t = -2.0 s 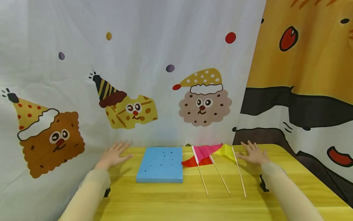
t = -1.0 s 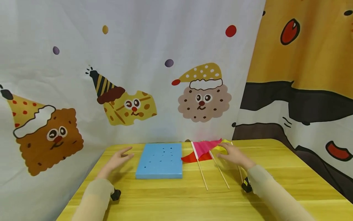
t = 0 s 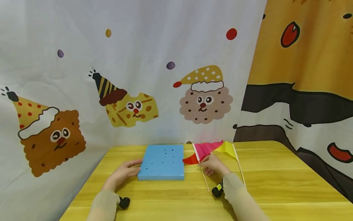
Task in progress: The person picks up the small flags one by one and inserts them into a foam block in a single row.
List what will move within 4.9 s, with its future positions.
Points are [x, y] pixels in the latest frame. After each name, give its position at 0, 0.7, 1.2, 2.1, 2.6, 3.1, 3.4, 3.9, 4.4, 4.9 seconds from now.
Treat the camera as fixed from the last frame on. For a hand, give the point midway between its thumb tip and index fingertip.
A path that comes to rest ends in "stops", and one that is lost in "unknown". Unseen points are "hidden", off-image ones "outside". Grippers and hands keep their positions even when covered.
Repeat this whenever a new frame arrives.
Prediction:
small pink flag: [200, 156] [200, 156] [201, 156] [198, 148] [196, 140] [194, 129] [191, 127] [184, 123] [177, 118] [168, 114]
right hand: [201, 166] [201, 171] [204, 170] [201, 158] [201, 151] [200, 142] [196, 141] [189, 138] [183, 133] [174, 129]

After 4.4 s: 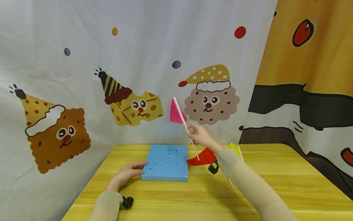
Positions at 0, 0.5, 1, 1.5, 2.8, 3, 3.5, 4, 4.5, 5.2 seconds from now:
small pink flag: [181, 118] [173, 114] [165, 114] [159, 115] [154, 119] [154, 119] [155, 120] [154, 121] [153, 124] [155, 124]
right hand: [187, 133] [179, 129] [171, 129] [165, 131] [156, 134] [156, 135] [157, 135] [157, 137] [156, 140] [157, 143]

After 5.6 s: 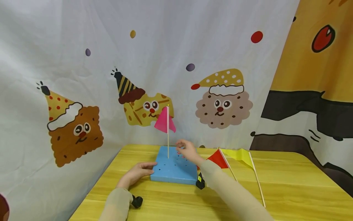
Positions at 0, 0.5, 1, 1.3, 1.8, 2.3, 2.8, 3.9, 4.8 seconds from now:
small red flag: [223, 163] [223, 163] [223, 163] [223, 163] [225, 163] [223, 163] [223, 162] [221, 160] [218, 147]
right hand: [176, 147] [208, 151] [230, 161] [234, 168] [236, 175] [236, 175] [232, 171] [229, 168] [226, 158]

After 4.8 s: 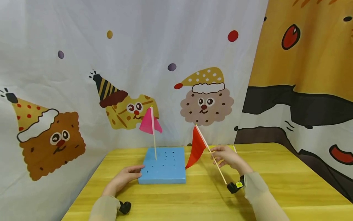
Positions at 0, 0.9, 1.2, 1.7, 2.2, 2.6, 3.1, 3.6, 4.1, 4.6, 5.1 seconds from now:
small red flag: [203, 144] [194, 128] [190, 124] [181, 121] [172, 118] [167, 119] [166, 120] [164, 121] [164, 122] [163, 123] [161, 126]
right hand: [212, 154] [202, 140] [196, 137] [187, 134] [176, 131] [170, 133] [168, 134] [166, 134] [166, 135] [165, 136] [164, 138]

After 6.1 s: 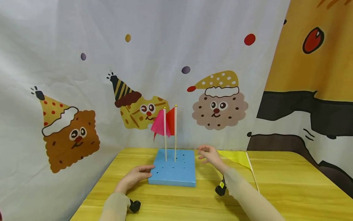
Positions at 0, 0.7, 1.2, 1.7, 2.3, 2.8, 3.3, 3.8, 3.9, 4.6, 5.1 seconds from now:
small yellow flag: [247, 164] [247, 164] [247, 164] [247, 164] [249, 164] [249, 162] [250, 163] [248, 162] [248, 162] [245, 156] [243, 144]
right hand: [199, 151] [242, 155] [253, 161] [255, 172] [256, 176] [257, 176] [254, 174] [253, 172] [252, 172] [248, 163] [247, 152]

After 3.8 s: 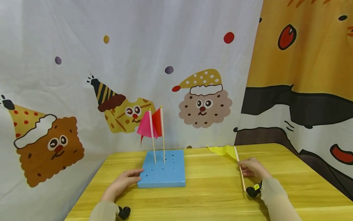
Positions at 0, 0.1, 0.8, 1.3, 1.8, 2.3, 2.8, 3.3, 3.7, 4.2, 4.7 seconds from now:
small yellow flag: [234, 157] [234, 157] [231, 151] [228, 141] [221, 133] [205, 131] [198, 125] [185, 125] [177, 121] [173, 123] [172, 124]
right hand: [240, 166] [239, 166] [235, 158] [233, 148] [224, 139] [210, 138] [200, 134] [186, 134] [178, 131] [175, 132] [174, 133]

